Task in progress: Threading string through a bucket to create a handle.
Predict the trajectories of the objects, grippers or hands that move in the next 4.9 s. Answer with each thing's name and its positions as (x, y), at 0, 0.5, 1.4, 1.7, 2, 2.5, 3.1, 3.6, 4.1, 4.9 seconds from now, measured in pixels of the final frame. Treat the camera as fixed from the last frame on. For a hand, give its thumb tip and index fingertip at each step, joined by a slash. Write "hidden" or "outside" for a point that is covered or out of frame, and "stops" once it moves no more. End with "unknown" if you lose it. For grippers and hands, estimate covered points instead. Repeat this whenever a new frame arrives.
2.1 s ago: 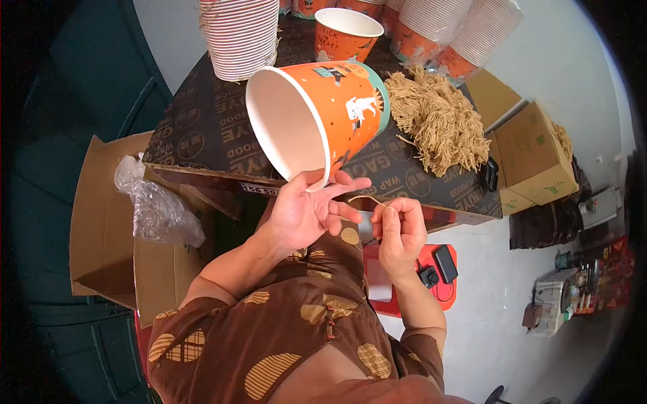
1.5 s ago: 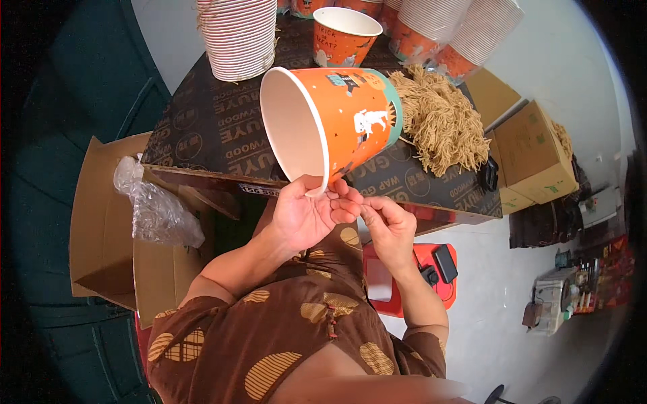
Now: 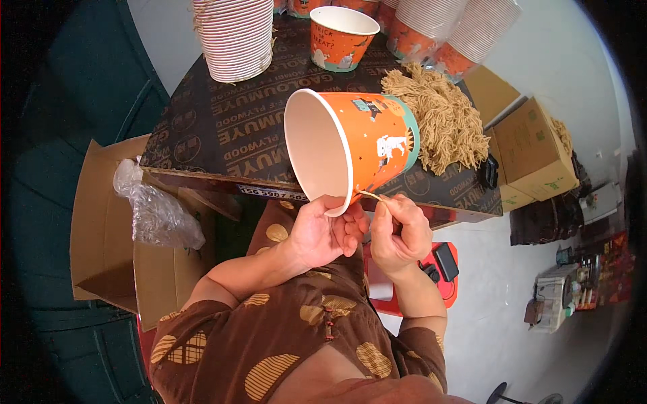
orange Halloween paper bucket: (350, 144) (349, 144) (344, 144) (329, 139) (353, 133) (364, 142) (352, 139) (352, 139) (357, 140) (351, 139)
piece of tan twine: (374, 196) (376, 194) (368, 194) (367, 186) (359, 183) (355, 192) (354, 207) (354, 200) (353, 211) (354, 206)
left hand: (336, 190)/(353, 211) (335, 189)/(354, 211) (334, 192)/(355, 208) (328, 184)/(348, 191) (322, 170)/(328, 184) (329, 195)/(309, 208) (342, 188)/(347, 182) (346, 190)/(349, 185) (341, 197)/(339, 193) (360, 187)/(353, 192)
right hand: (378, 200)/(384, 199) (381, 200)/(387, 197) (372, 200)/(376, 197) (375, 197)/(377, 191) (371, 194)/(365, 201) (363, 192)/(365, 210) (360, 194)/(358, 210) stops

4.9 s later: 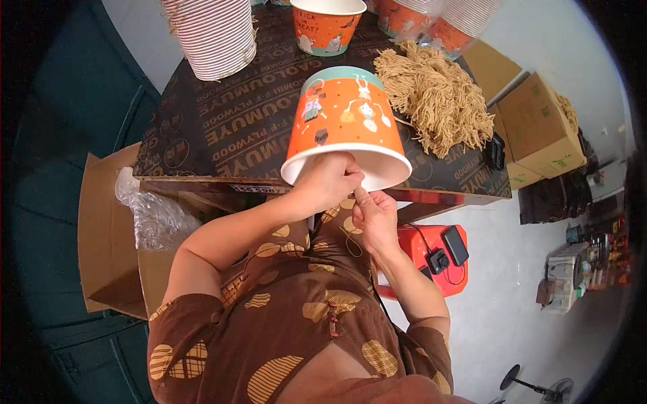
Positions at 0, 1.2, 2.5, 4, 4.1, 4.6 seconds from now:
piece of tan twine: (353, 197) (364, 185) (363, 198) (364, 189) (365, 187) (360, 183)
left hand: (358, 176)/(351, 181) (369, 167)/(362, 177) (366, 179)/(364, 180) (362, 180)/(360, 178) stops
right hand: (360, 185)/(357, 205) (373, 190)/(368, 185) (371, 213)/(375, 205) (376, 187)/(374, 179) (375, 186)/(374, 177) (366, 186)/(368, 180)

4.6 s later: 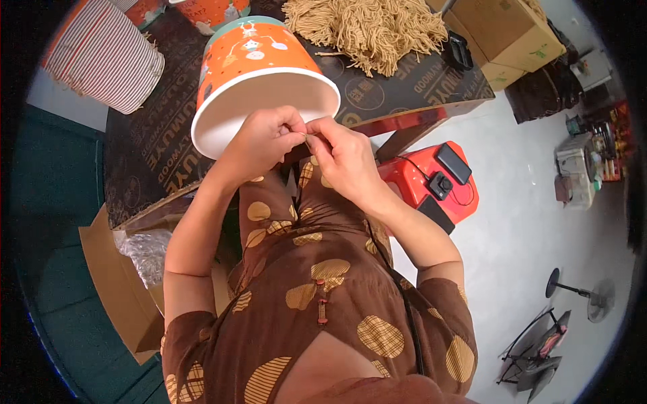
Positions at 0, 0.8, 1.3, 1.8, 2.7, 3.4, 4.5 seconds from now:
orange Halloween paper bucket: (262, 84) (271, 79) (277, 76) (276, 76) (275, 78) (275, 77) (266, 79)
piece of tan twine: (305, 137) (309, 140) (315, 136) (311, 139) (320, 137) (316, 137) (307, 153)
right hand: (313, 139)/(312, 132) (316, 134)/(317, 133) (319, 133)/(317, 135) (318, 136)/(318, 135) (330, 145)/(335, 140) (322, 143)/(322, 133) (309, 177)/(303, 162)

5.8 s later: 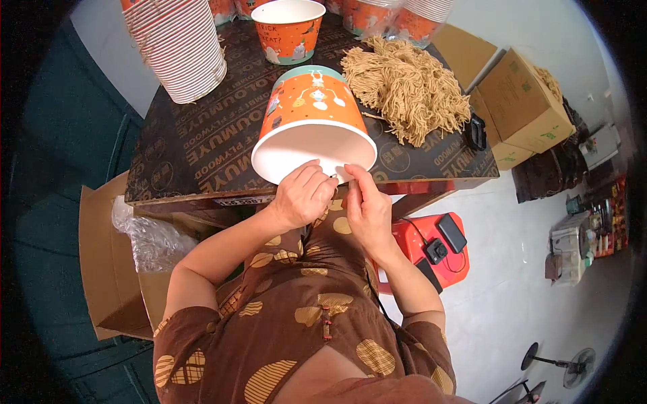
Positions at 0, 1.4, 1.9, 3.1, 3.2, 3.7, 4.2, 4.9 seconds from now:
piece of tan twine: (335, 176) (335, 189) (336, 188) (343, 193) (343, 192) (355, 191) (346, 190) (345, 183)
left hand: (330, 187)/(333, 179) (320, 178)/(323, 176) (325, 173)/(322, 174) (338, 184)/(333, 181) stops
right hand: (351, 186)/(351, 168) (343, 201)/(347, 195) (347, 194)/(349, 192) (350, 192)/(346, 201) (351, 192)/(347, 202) (362, 198)/(366, 193) (351, 197)/(353, 191) (347, 186)/(352, 184)

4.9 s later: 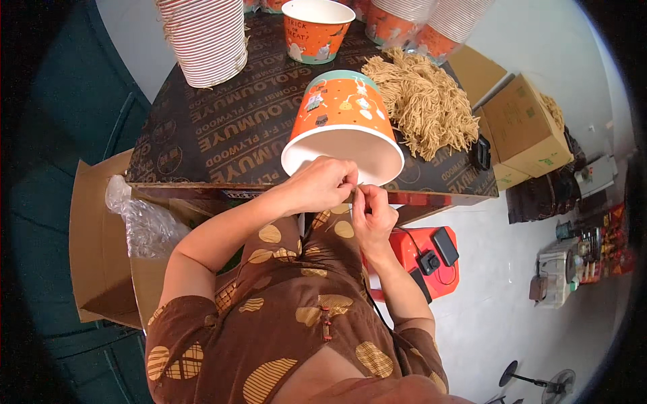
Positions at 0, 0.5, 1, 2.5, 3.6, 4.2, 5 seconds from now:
right hand: (357, 191)/(363, 189) (352, 197)/(359, 186) (353, 194)/(361, 185) (355, 195)/(360, 184) (350, 194)/(351, 192) stops

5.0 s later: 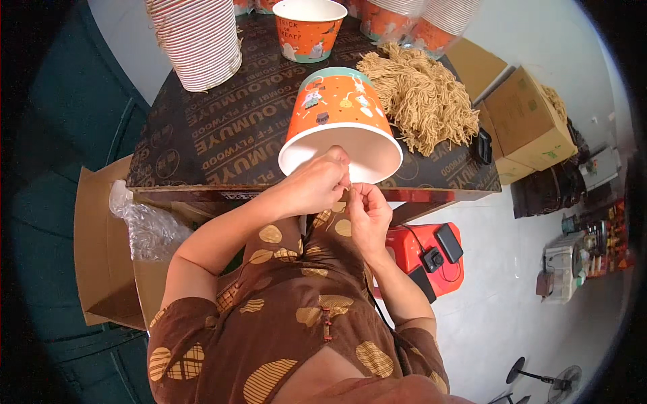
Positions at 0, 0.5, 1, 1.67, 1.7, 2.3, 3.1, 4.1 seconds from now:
orange Halloween paper bucket: (340, 125) (339, 125) (338, 125) (334, 125) (335, 124) (334, 125) (314, 121) (323, 135)
piece of tan twine: (349, 187) (347, 187) (347, 187) (346, 193) (346, 193) (344, 200) hidden (371, 188)
left hand: (337, 185)/(338, 184) (334, 179)/(339, 179) (334, 180)/(339, 179) (339, 175)/(337, 176) (339, 175)/(337, 175) (334, 169)/(333, 170) (376, 200)/(398, 162) (278, 170)/(276, 149)
right hand: (351, 191)/(349, 190) (351, 191)/(349, 189) (351, 190)/(350, 189) (347, 206)/(350, 202) (347, 207)/(350, 202) (349, 218)/(349, 214) (348, 218)/(350, 203) (368, 236)/(367, 235)

